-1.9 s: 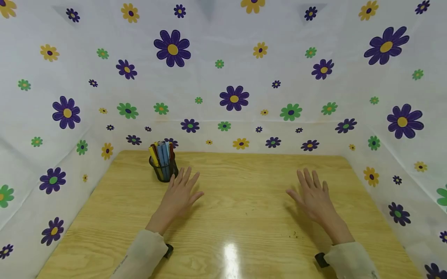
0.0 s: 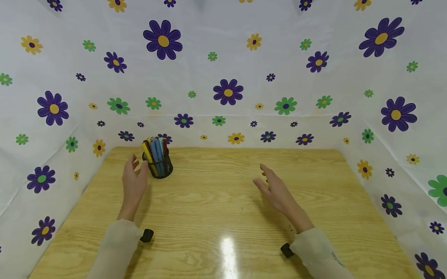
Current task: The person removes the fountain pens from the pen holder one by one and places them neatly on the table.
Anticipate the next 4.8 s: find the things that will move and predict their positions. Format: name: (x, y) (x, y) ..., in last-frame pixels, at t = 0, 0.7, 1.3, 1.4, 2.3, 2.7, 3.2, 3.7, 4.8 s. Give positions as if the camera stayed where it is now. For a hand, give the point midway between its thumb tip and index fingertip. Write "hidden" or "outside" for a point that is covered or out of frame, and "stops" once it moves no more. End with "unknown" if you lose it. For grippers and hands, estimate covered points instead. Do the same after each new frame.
black mesh pen holder: (159, 164) (159, 164) (166, 168) (168, 170) (178, 180) (184, 185) (191, 189) (198, 190) (198, 190)
dark red fountain pen: (166, 154) (166, 154) (173, 159) (175, 160) (186, 170) (193, 175) (201, 179) (207, 180) (207, 179)
pale blue fountain pen: (163, 153) (163, 153) (169, 158) (171, 159) (183, 170) (190, 173) (198, 176) (203, 177) (204, 178)
medium blue fountain pen: hidden hidden hidden hidden (181, 171) (187, 176) (195, 178) (200, 180) (200, 179)
left hand: (143, 156) (148, 154) (156, 158) (157, 158) (169, 166) (176, 171) (183, 176) (189, 177) (190, 177)
right hand: (258, 170) (243, 172) (230, 174) (229, 175) (215, 178) (213, 177) (210, 172) stops

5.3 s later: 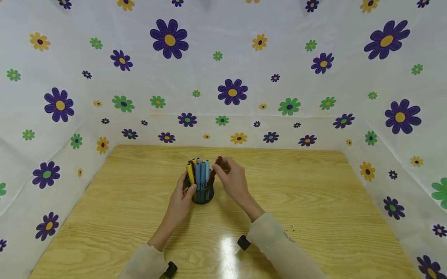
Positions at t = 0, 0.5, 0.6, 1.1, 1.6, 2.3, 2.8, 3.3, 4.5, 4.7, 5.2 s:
dark red fountain pen: (213, 174) (218, 170) (218, 169) (223, 166) (231, 164) (252, 166) (256, 169) (253, 175) (239, 186) (237, 187) (231, 189)
right hand: (215, 164) (222, 160) (223, 160) (228, 158) (238, 155) (257, 155) (262, 159) (260, 164) (245, 172) (242, 173) (235, 174)

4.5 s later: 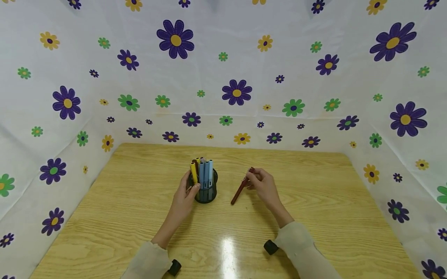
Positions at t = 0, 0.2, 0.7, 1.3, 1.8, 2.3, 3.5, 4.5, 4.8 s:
dark red fountain pen: (242, 186) (240, 187) (234, 189) (227, 190) (226, 191) stops
right hand: (248, 172) (245, 173) (239, 174) (232, 173) (229, 175) (228, 178) (228, 177) (220, 165) (216, 163)

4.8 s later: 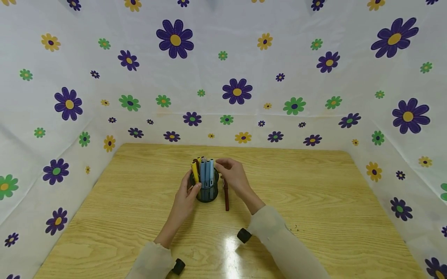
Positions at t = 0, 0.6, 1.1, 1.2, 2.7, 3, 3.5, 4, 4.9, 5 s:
pale blue fountain pen: (212, 176) (211, 176) (212, 173) (213, 172) (232, 159) (238, 158) (244, 161) (247, 168) (244, 183) (243, 184)
right hand: (216, 163) (212, 165) (213, 162) (213, 161) (239, 148) (245, 146) (251, 149) (254, 155) (248, 168) (247, 169)

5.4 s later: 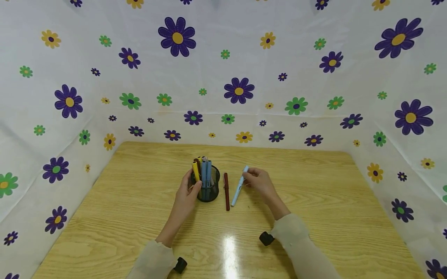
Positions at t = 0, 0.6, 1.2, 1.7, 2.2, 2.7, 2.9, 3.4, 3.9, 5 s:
pale blue fountain pen: (240, 186) (234, 189) (233, 190) (233, 190) stops
right hand: (244, 172) (238, 174) (235, 176) (234, 177) (235, 177) (237, 177) (237, 176) (231, 166) (221, 163) (209, 165)

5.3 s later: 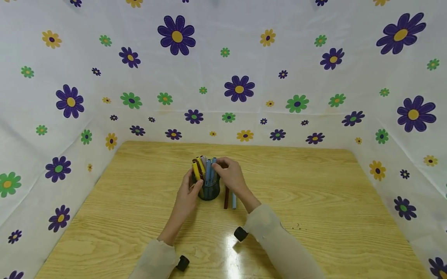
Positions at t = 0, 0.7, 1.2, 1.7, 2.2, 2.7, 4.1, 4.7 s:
medium blue fountain pen: (212, 174) (221, 167) (229, 161) (240, 160) (250, 165) (254, 173) (247, 189) (246, 191)
right hand: (214, 163) (229, 154) (238, 150) (250, 147) (257, 151) (260, 158) (251, 172) (249, 173)

